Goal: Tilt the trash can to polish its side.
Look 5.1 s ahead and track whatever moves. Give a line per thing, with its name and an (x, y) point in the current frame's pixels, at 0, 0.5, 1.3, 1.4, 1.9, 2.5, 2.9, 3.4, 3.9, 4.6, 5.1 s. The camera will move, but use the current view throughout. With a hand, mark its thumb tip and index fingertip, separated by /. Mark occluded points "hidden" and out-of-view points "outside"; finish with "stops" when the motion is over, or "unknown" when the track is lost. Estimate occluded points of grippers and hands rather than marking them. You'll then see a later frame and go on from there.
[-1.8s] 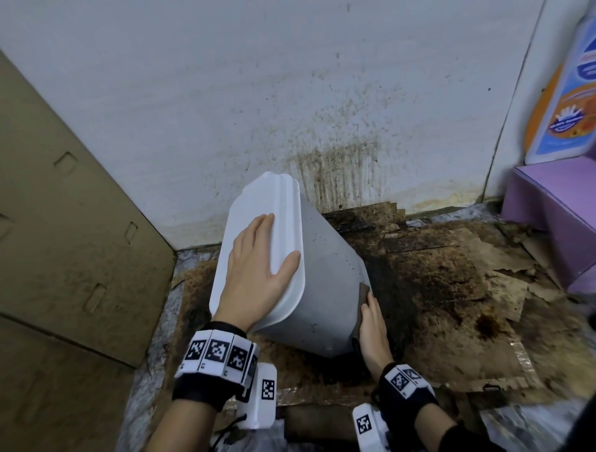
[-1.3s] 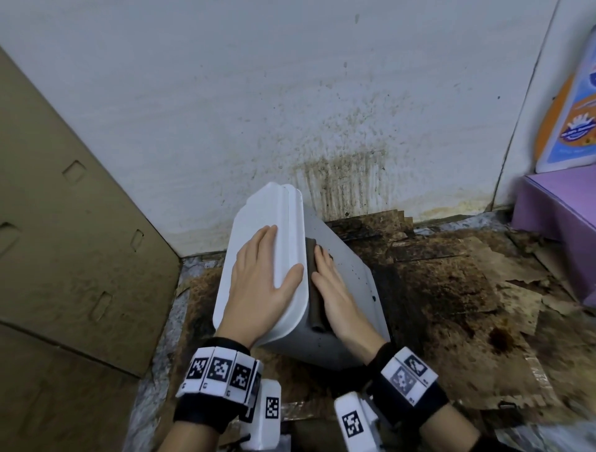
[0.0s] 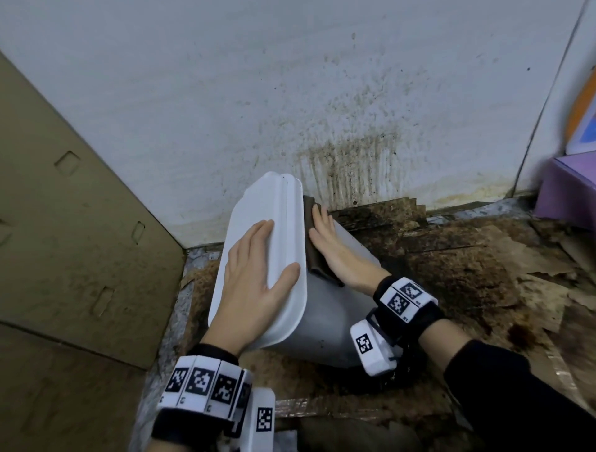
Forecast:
grey trash can with white lid: (296, 272) (304, 271) (306, 272) (307, 273) (305, 275) (305, 277) (309, 279) stops
dark brown sandpaper sheet: (313, 239) (370, 270) (348, 273) (368, 286) (319, 275) (381, 316) (360, 306) (331, 296) (365, 311) (372, 317) (375, 314)
right hand: (310, 229)/(317, 206) (364, 264)/(372, 254) (350, 273)/(352, 248) (367, 287)/(368, 265) (323, 273)/(324, 241) (382, 322)/(385, 300) (363, 304)/(366, 280) (339, 299)/(335, 266) (371, 308)/(372, 284) (378, 319)/(375, 293) (378, 310)/(382, 292)

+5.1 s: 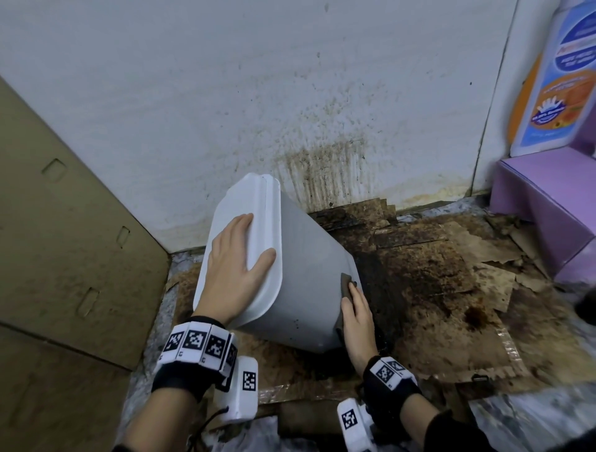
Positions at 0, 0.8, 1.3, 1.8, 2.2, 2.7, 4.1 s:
grey trash can with white lid: (278, 266) (287, 261) (316, 261) (328, 263) (329, 262) (329, 266) (316, 264)
dark brown sandpaper sheet: (345, 300) (325, 240) (359, 230) (380, 233) (382, 237) (387, 249) (368, 184)
left hand: (268, 248)/(250, 215) (300, 234)/(289, 209) (269, 219)/(282, 205) (312, 238)/(276, 235) (316, 242)/(276, 229) (303, 240)/(283, 218) (282, 258)/(251, 252)
right hand: (346, 296)/(350, 280) (331, 228)/(325, 208) (340, 225)/(360, 189) (341, 241)/(368, 193) (343, 243)/(375, 197) (332, 260)/(413, 231) (340, 184)/(358, 163)

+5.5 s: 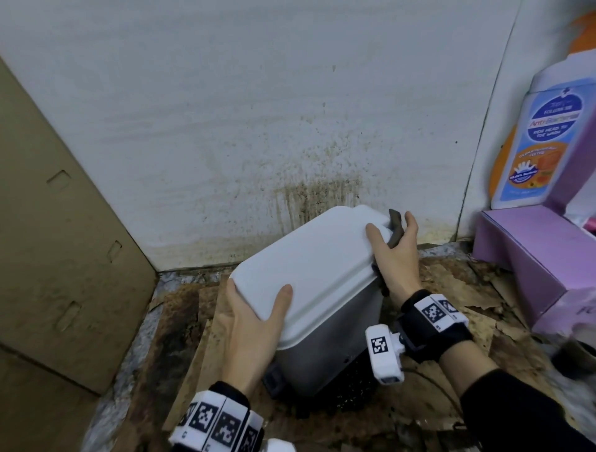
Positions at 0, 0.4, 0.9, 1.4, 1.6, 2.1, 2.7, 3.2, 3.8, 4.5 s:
grey trash can with white lid: (315, 298) (316, 297) (327, 291) (334, 293) (334, 292) (334, 296) (307, 297) (292, 289) (283, 288) (280, 287)
dark brown sandpaper sheet: (394, 235) (395, 229) (418, 247) (431, 254) (433, 247) (431, 253) (385, 248) (345, 261) (314, 284) (334, 294)
left hand: (288, 286)/(234, 270) (283, 287)/(236, 269) (263, 266)/(244, 241) (273, 264)/(233, 257) (277, 273)/(252, 263) (271, 266)/(252, 258) (315, 241)/(317, 220) (321, 229)/(327, 200) (290, 231)/(299, 205) (264, 229)/(276, 204)
right hand: (372, 223)/(404, 209) (370, 224)/(381, 208) (387, 238)/(419, 220) (404, 244)/(443, 231) (411, 234)/(438, 221) (408, 245)/(426, 226) (393, 237)/(390, 217) (359, 233)/(347, 213) (327, 250)/(324, 225) (343, 287)/(340, 265)

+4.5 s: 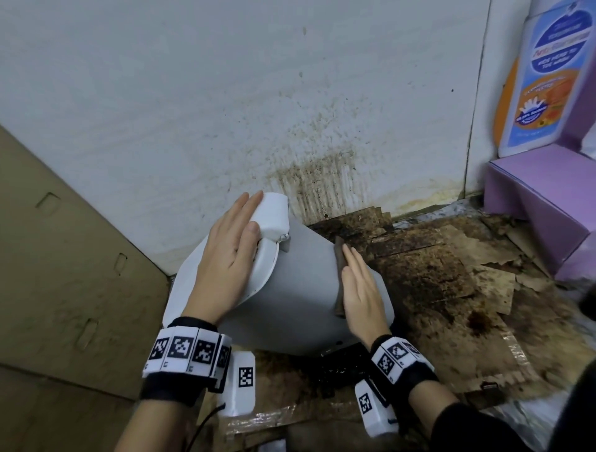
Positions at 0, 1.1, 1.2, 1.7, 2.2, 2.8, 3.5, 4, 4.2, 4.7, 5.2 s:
grey trash can with white lid: (277, 280) (269, 282) (271, 282) (270, 282) (266, 285) stops
dark brown sandpaper sheet: (340, 275) (360, 288) (368, 290) (298, 271) (353, 290) (361, 292) (303, 257) (351, 272) (313, 258) (329, 267) (341, 269)
left hand: (250, 222)/(259, 193) (239, 224)/(248, 195) (242, 224)/(251, 195) (244, 221)/(253, 192) (233, 225)/(242, 197) (230, 226)/(240, 197) (229, 226)/(239, 199) (234, 225)/(244, 197) (236, 226)/(247, 198) (231, 228)/(241, 199) (236, 226)/(244, 196)
right hand: (347, 267)/(342, 244) (369, 286)/(364, 266) (375, 288)/(372, 269) (308, 265)/(307, 236) (363, 284)/(356, 263) (373, 291)/(371, 273) (308, 245)/(302, 224) (357, 259)/(351, 247) (321, 240)/(314, 224) (334, 259)/(329, 239) (346, 257)/(342, 240)

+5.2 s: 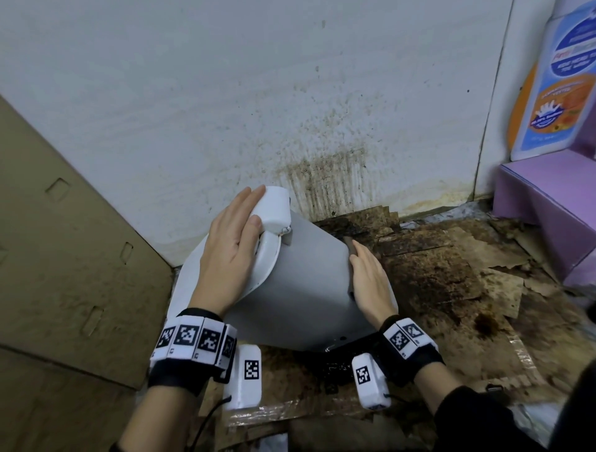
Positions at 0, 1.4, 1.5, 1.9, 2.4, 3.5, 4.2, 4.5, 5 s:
dark brown sandpaper sheet: (351, 266) (296, 255) (295, 257) (362, 285) (323, 264) (338, 260) (309, 235) (287, 228) (339, 227)
left hand: (253, 216)/(262, 187) (251, 212)/(260, 185) (248, 212)/(256, 186) (252, 213)/(259, 185) (249, 211)/(260, 184) (258, 212)/(268, 184) (253, 214)/(261, 184) (264, 213)/(271, 183) (247, 208)/(258, 189)
right hand: (357, 254)/(353, 237) (308, 240)/(303, 213) (305, 247)/(297, 214) (374, 281)/(367, 260) (332, 262)/(331, 236) (339, 256)/(347, 238) (323, 222)/(318, 205) (301, 194)/(298, 173) (330, 195)/(324, 165)

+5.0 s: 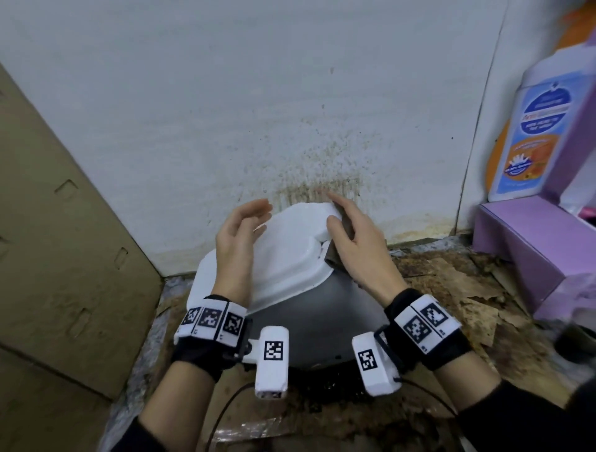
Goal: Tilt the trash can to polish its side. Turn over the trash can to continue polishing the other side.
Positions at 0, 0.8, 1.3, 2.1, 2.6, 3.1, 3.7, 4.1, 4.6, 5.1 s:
grey trash can with white lid: (291, 284) (342, 293) (335, 301) (334, 303) (339, 301) (344, 302) (351, 295) (344, 294) (340, 300) (312, 304)
dark brown sandpaper sheet: (337, 244) (428, 256) (414, 300) (439, 242) (405, 251) (410, 263) (393, 305) (386, 312) (401, 284) (358, 285)
left hand: (257, 221)/(268, 205) (289, 255)/(266, 244) (278, 241)/(262, 226) (300, 264)/(241, 275) (335, 283)/(260, 276) (322, 280)/(272, 259) (318, 260)/(296, 235) (312, 263)/(294, 238) (306, 266)/(289, 243) (334, 278)/(320, 253)
right hand: (332, 216)/(327, 190) (405, 237)/(418, 217) (401, 274)/(432, 251) (448, 237)/(444, 207) (374, 253)/(363, 230) (374, 262)/(373, 243) (370, 283)/(393, 263) (363, 293)/(388, 268) (386, 286)/(406, 266) (364, 290)/(357, 268)

